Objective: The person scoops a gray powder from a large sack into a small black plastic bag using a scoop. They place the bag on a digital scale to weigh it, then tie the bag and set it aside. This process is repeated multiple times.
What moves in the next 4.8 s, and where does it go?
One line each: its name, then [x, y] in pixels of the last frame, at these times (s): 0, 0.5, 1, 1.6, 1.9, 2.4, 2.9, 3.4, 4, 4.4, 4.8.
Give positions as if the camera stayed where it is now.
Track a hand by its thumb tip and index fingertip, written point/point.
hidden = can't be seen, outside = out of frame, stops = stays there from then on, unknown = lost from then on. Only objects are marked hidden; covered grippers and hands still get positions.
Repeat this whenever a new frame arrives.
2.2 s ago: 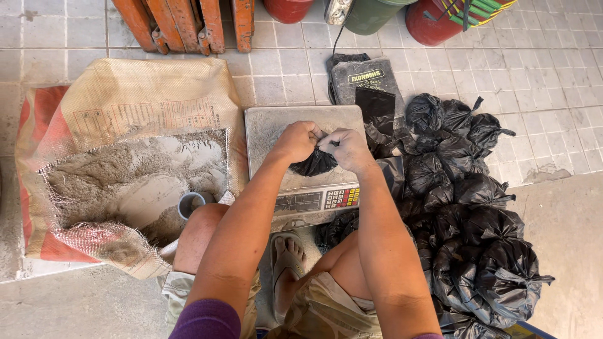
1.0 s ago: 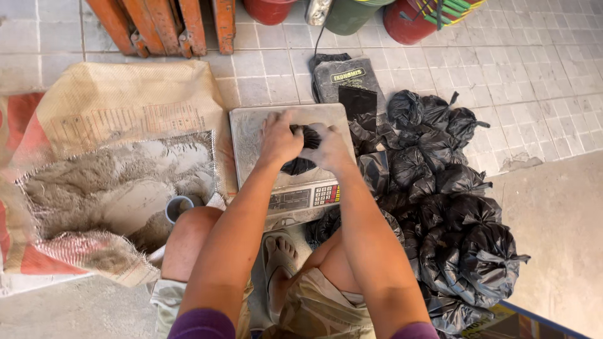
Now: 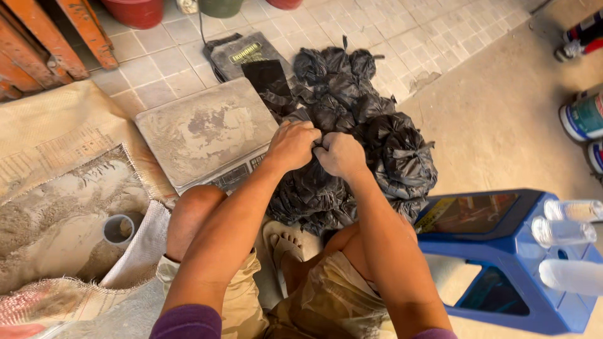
knotted black plastic bag of powder: [313, 158] [343, 174] [341, 171] [340, 170] [337, 170] [336, 167] hidden hidden hidden hidden hidden
open small black plastic bag: [298, 117] [298, 117] [298, 117] [298, 117] [298, 117] [298, 117] [295, 119] [296, 138] [289, 98] [304, 104] [320, 122]
left hand: [310, 141]/[319, 141] [337, 165]/[341, 167] [330, 168]/[341, 158] [338, 189]/[337, 177] [337, 189]/[329, 183] [338, 183]/[333, 174] [297, 136]/[296, 125] [292, 137]/[291, 129] [269, 98]/[242, 93] [285, 107]/[279, 107] [285, 103]/[282, 108]
right hand: [322, 152]/[325, 157] [348, 179]/[350, 180] [349, 174]/[351, 165] [353, 165]/[350, 161] [348, 181]/[342, 179] [346, 169]/[340, 163] [300, 133]/[299, 130] [300, 136]/[303, 132] [302, 92]/[309, 94] [322, 95]/[332, 100] [357, 108]/[359, 110]

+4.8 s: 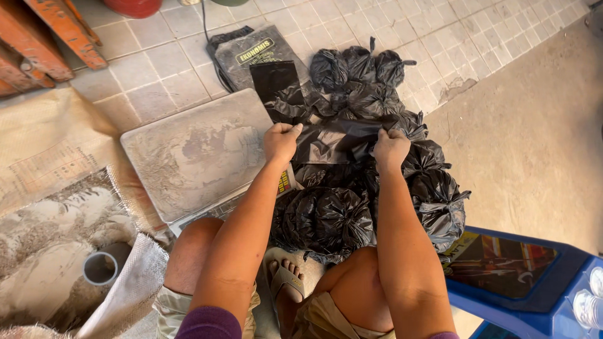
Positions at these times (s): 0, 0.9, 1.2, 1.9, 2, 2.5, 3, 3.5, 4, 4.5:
open small black plastic bag: [337, 142] [317, 136] [225, 150] [53, 223] [4, 218] outside outside outside outside outside
left hand: [298, 126]/[295, 130] [332, 145]/[329, 131] [214, 138]/[206, 140] outside outside outside outside outside outside outside
right hand: [383, 133]/[384, 135] [309, 114]/[314, 115] [212, 149]/[218, 113] [36, 195]/[58, 186] [15, 178]/[19, 159] outside outside outside outside outside

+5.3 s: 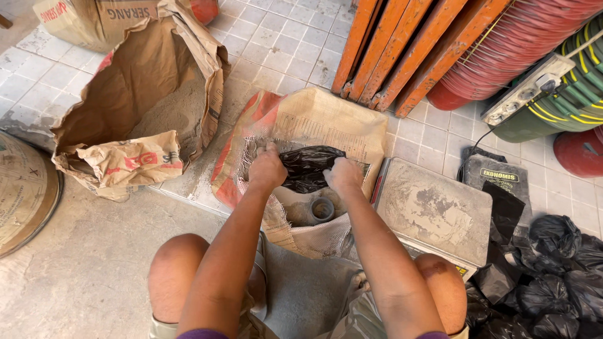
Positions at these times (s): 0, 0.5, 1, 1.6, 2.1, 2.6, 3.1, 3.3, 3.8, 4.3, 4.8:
open small black plastic bag: [308, 168] [303, 191] [290, 169] [294, 171] [297, 177] [298, 176] [298, 175] [298, 173] [294, 172] [285, 169] [294, 174]
gray cylindrical scoop cup: [322, 208] [320, 209] [318, 209] [325, 187] [352, 171] [340, 188] [332, 195] [332, 194] [323, 172] [290, 167] [334, 162]
left hand: [280, 164]/[275, 154] [285, 196]/[281, 181] [266, 180]/[266, 167] [271, 183]/[270, 174] [273, 184]/[273, 174] [282, 188]/[280, 173] [281, 186]/[281, 171] [281, 185]/[280, 170] [278, 185]/[275, 170] [272, 184]/[267, 168] [284, 190]/[274, 169]
right hand: [325, 171]/[332, 167] [323, 192]/[319, 172] [317, 207]/[326, 201] [327, 196]/[324, 173] [351, 181]/[359, 159] [337, 198]/[342, 180] [325, 206]/[337, 188] [325, 201]/[338, 188] [327, 173]/[329, 166] [294, 183]/[291, 160] [328, 175]/[346, 156]

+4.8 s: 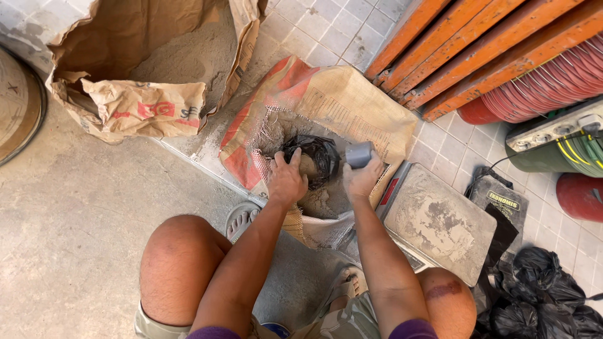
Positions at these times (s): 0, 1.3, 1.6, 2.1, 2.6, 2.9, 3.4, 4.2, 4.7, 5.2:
gray cylindrical scoop cup: [358, 154] [324, 193] [330, 195] [341, 164] [318, 160] [311, 156] [357, 151] [324, 188] [315, 194] [338, 180]
left hand: [304, 176]/[297, 151] [305, 199]/[305, 197] [307, 205]/[307, 202] [304, 171]/[282, 157] [292, 164]/[291, 167] [289, 163]/[288, 165] [292, 166]/[284, 167] [303, 204]/[300, 206] [313, 219]/[301, 204] [311, 169]/[299, 158]
right hand: [348, 167]/[373, 152] [319, 206]/[326, 190] [337, 193]/[338, 185] [348, 163]/[350, 156] [306, 170]/[327, 151] [308, 171]/[316, 147] [346, 163]/[371, 147] [312, 198]/[330, 181] [304, 206]/[310, 192] [345, 179]/[345, 173]

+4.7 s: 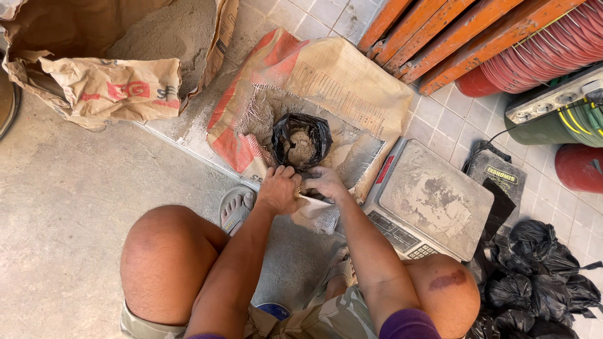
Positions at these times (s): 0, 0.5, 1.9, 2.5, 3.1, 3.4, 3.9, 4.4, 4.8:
open small black plastic bag: [301, 141] [303, 140] [304, 140] [302, 132] [309, 126] [312, 128] [311, 131] [309, 131] [301, 133]
gray cylindrical scoop cup: [309, 176] [332, 161] [355, 153] [328, 156] [302, 166] [301, 169] [331, 145] [302, 130] [322, 123]
left hand: [307, 202]/[294, 187] [303, 151]/[290, 139] [287, 119]/[285, 119] [272, 102]/[274, 103] [297, 112]/[287, 102] [301, 115]/[299, 107] [289, 120]/[291, 114] [278, 115]/[283, 109] [280, 114]/[286, 109]
right hand: [298, 189]/[304, 174] [339, 160]/[339, 153] [346, 165]/[368, 151] [319, 166]/[341, 151] [293, 176]/[311, 159] [291, 178]/[302, 167] [338, 145]/[338, 143] [299, 146]/[312, 116] [316, 140]/[336, 119]

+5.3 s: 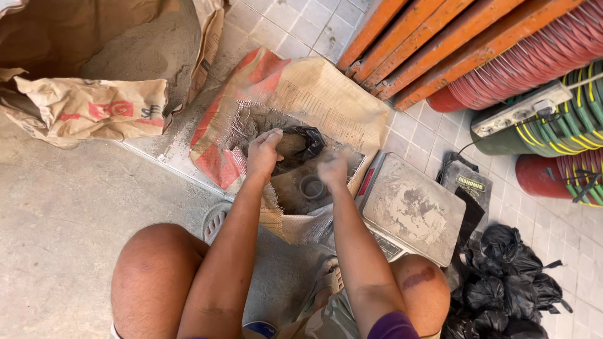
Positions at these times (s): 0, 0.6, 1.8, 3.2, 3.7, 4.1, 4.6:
open small black plastic bag: [298, 147] [294, 149] [321, 151] [456, 223] [457, 222] [455, 222] [447, 200]
left hand: [280, 133]/[280, 129] [275, 128]/[277, 123] [324, 115]/[318, 107] [466, 217]/[454, 184] [469, 219]/[453, 193] [471, 217]/[454, 199] [454, 164]/[446, 171]
right hand: [314, 168]/[322, 157] [313, 134]/[312, 129] [354, 134]/[354, 136] [471, 225]/[495, 227] [473, 224]/[499, 225] [471, 222]/[491, 223] [493, 189]/[485, 192]

